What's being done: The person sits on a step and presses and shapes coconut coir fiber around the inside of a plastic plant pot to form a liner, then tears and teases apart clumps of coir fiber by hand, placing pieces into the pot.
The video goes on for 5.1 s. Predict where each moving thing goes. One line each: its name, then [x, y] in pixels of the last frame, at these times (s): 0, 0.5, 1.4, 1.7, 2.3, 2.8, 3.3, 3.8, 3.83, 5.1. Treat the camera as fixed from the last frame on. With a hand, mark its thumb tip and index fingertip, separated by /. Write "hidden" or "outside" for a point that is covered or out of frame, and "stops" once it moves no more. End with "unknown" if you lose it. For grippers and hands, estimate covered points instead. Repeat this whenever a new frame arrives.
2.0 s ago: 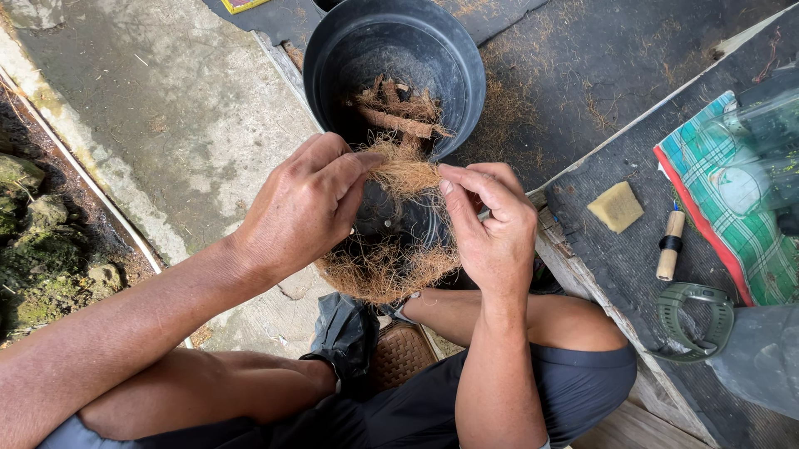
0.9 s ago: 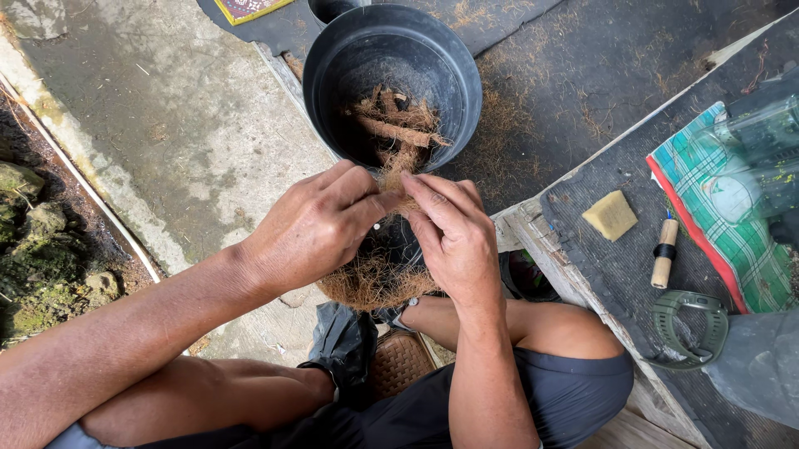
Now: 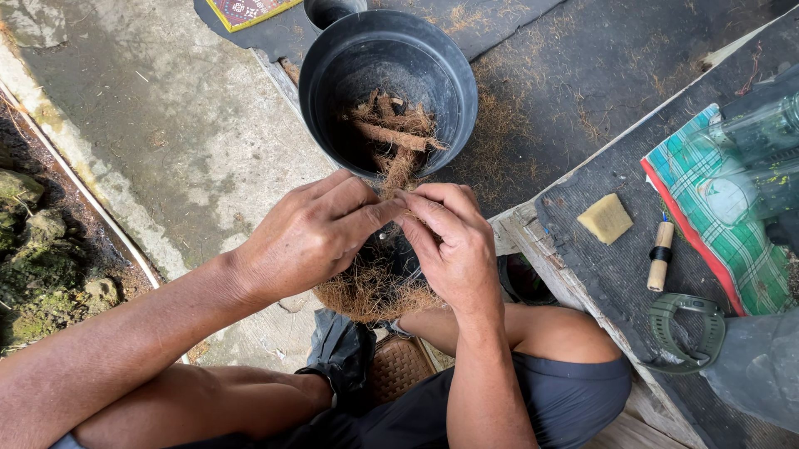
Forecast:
small black plastic pot: [387, 249] [390, 251] [385, 241] [386, 240] [386, 236] [389, 233] stops
brown coconut coir fiber bunch: [380, 281] [382, 282] [381, 274] [383, 274] [385, 272] [386, 268] [393, 268] [392, 268] stops
left hand: [362, 227]/[396, 199] [377, 226]/[399, 186] [363, 198]/[373, 175] [366, 197]/[373, 177] [368, 190]/[371, 170] [370, 188]/[374, 171] [379, 195]/[387, 172] [377, 189]/[383, 167] [377, 188]/[383, 166] [365, 191]/[383, 169]
right hand: [397, 218]/[403, 194] [405, 212]/[406, 194] [417, 211]/[430, 195] [436, 201]/[434, 196] [442, 195]/[454, 187] [449, 191]/[454, 178] [427, 201]/[440, 191] [442, 200]/[450, 194] [443, 200]/[453, 193] [421, 204]/[431, 185]

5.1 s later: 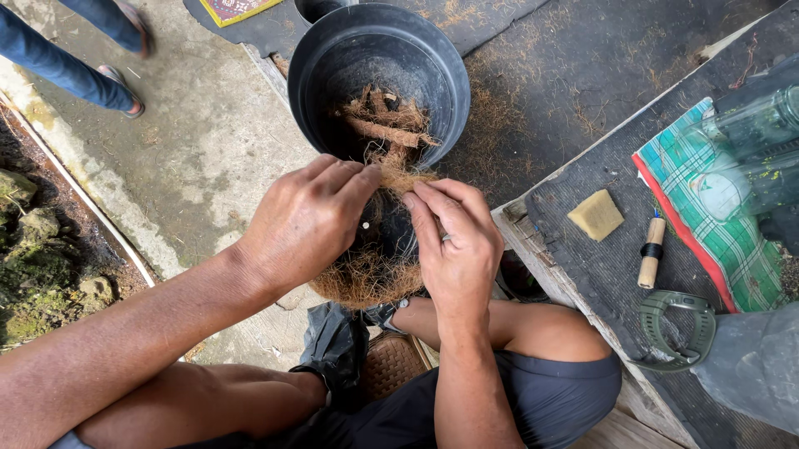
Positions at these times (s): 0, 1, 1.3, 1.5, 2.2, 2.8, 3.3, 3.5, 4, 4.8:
small black plastic pot: [381, 232] [376, 238] [380, 241] [382, 248] [372, 254] [372, 239] [382, 248] [377, 248] [370, 239] [370, 222]
brown coconut coir fiber bunch: [375, 267] [368, 271] [370, 279] [374, 284] [365, 290] [366, 277] [373, 282] [371, 283] [373, 270] [378, 252]
left hand: [354, 189]/[371, 165] [349, 205]/[370, 174] [356, 210]/[378, 181] [374, 221]/[390, 173] [363, 215]/[385, 185] [360, 198]/[376, 173] [378, 210]/[393, 184] [366, 215]/[391, 180] [339, 204]/[373, 174] [334, 187]/[357, 157]
right hand: [410, 201]/[419, 182] [392, 204]/[397, 178] [400, 204]/[401, 186] [404, 208]/[402, 196] [396, 204]/[399, 187] [398, 206]/[410, 178] [402, 202]/[405, 186] [398, 207]/[406, 188] [392, 217]/[419, 162] [450, 222]/[459, 154]

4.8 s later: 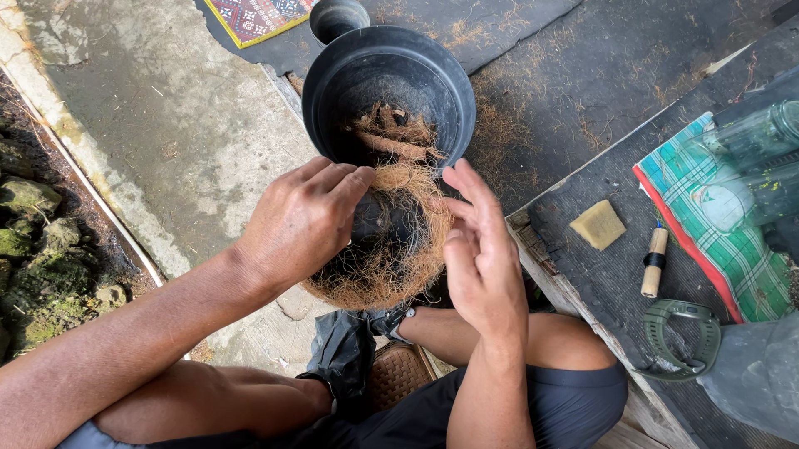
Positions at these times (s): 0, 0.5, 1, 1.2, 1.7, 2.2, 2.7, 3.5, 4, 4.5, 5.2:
small black plastic pot: [377, 229] [374, 237] [376, 233] [379, 236] [380, 238] [376, 239] [377, 247] [383, 257] [373, 259] [376, 251] [381, 257]
brown coconut coir fiber bunch: [385, 259] [376, 269] [377, 265] [380, 270] [378, 271] [373, 273] [373, 280] [379, 286] stops
left hand: [343, 196]/[365, 167] [352, 202]/[371, 180] [345, 199]/[365, 171] [352, 201]/[369, 177] [353, 204]/[371, 180] [352, 203]/[372, 181] [356, 213]/[378, 187] [393, 229]/[404, 200] [361, 224]/[386, 196] [361, 213]/[376, 192] [376, 223]/[387, 197]
right hand: [455, 231]/[463, 165] [428, 216]/[430, 198] [399, 247]/[411, 201] [417, 217]/[429, 198] [417, 222]/[433, 208] [411, 213]/[417, 194] [400, 220]/[407, 185] [408, 216]/[410, 204] [381, 235]/[401, 194] [401, 222]/[410, 200] [402, 225]/[401, 209]

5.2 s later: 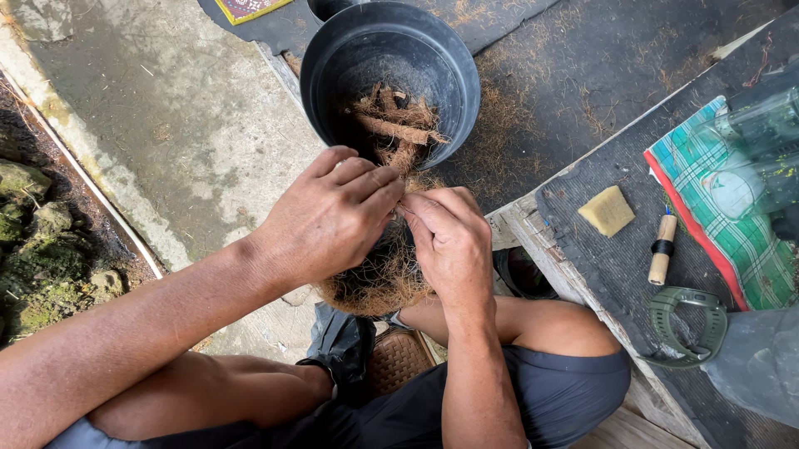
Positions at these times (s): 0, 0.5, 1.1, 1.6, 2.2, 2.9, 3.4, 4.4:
small black plastic pot: [385, 243] [385, 225] [381, 226] [377, 232] [380, 236] [385, 253] [397, 229] [373, 172]
brown coconut coir fiber bunch: [380, 277] [406, 245] [398, 248] [390, 258] [382, 265] [395, 268] [407, 240] [392, 178]
left hand: [380, 209]/[391, 181] [361, 184]/[363, 171] [355, 183]/[362, 169] [359, 195]/[369, 180] [369, 203]/[374, 183] [409, 203]/[396, 153] [367, 190]/[370, 159] [335, 155]/[340, 142]
right hand: [406, 211]/[405, 194] [466, 179]/[487, 151] [426, 215]/[447, 150] [414, 215]/[425, 161] [416, 206]/[416, 181] [422, 205]/[421, 186] [444, 189]/[459, 172] [492, 172]/[493, 144]

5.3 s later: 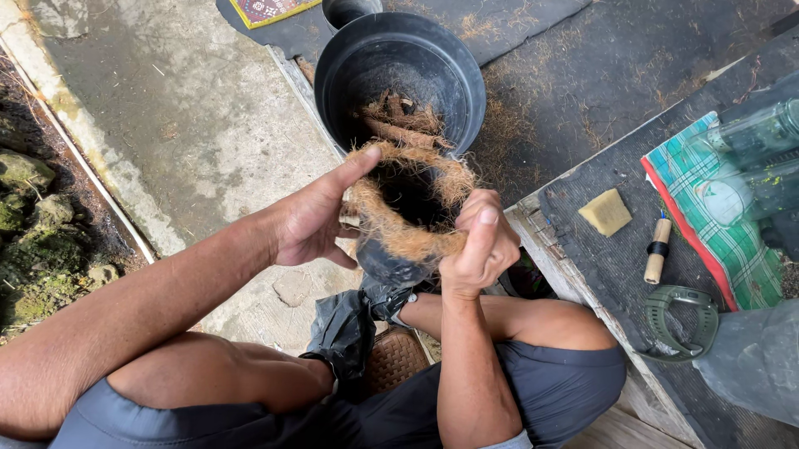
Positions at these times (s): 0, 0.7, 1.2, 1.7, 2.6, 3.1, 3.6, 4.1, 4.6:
small black plastic pot: [406, 222] [432, 256] [429, 248] [419, 227] [413, 188] [406, 171] [422, 160] [409, 186] [399, 205]
brown coconut coir fiber bunch: [409, 215] [449, 215] [448, 204] [438, 210] [425, 188] [420, 176] [432, 162] [418, 186] [410, 197]
left hand: [374, 149]/[368, 162] [401, 178]/[381, 214] [391, 157]/[392, 195] [424, 220]/[411, 221] [410, 236]/[408, 227] [388, 242]/[401, 232] [403, 185]/[372, 85] [367, 180]/[369, 148] [367, 222]/[357, 159]
right hand: [493, 212]/[463, 236] [519, 184]/[498, 228] [509, 180]/[493, 221] [509, 194]/[478, 224] [490, 210]/[450, 195] [472, 178]/[479, 152] [467, 185]/[485, 155] [456, 199]/[466, 168] [469, 187]/[479, 157]

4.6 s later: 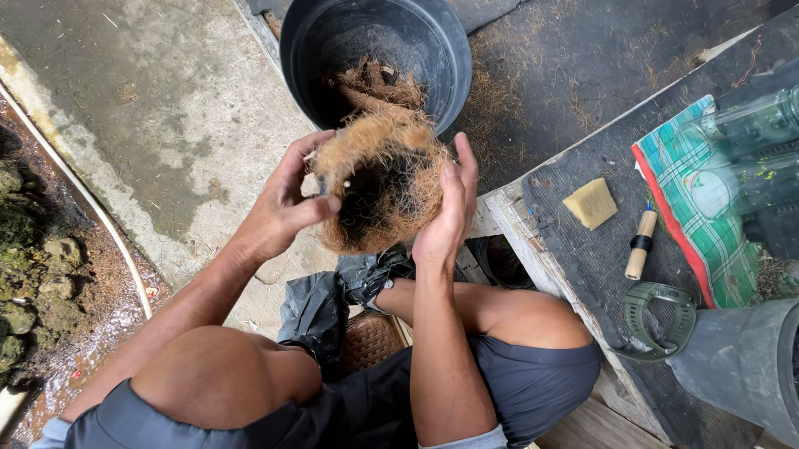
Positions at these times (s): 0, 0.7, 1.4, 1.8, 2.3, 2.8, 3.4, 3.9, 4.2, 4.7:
small black plastic pot: [375, 187] [359, 191] [375, 201] [387, 177] [386, 181] [377, 107] [507, 63] [533, 96] [540, 131] [479, 166]
brown coconut coir fiber bunch: [387, 180] [392, 197] [394, 183] [355, 208] [347, 224] [435, 208] [403, 200] [405, 222] [395, 176] [390, 173]
left hand: [339, 206]/[330, 135] [361, 243]/[358, 163] [349, 199]/[358, 154] [340, 189]/[351, 148] [338, 175]/[347, 149] [347, 94]/[329, 72] [529, 14]/[486, 22] [510, 68]/[492, 75] [522, 120]/[505, 108] [480, 169]/[458, 153]
right hand: [450, 171]/[462, 136] [401, 175]/[405, 160] [417, 177]/[431, 151] [327, 267]/[362, 196] [331, 247]/[344, 201] [429, 202]/[441, 191] [409, 195]/[408, 193] [404, 198]/[402, 194] [399, 207]/[393, 205] [385, 197]/[380, 195]

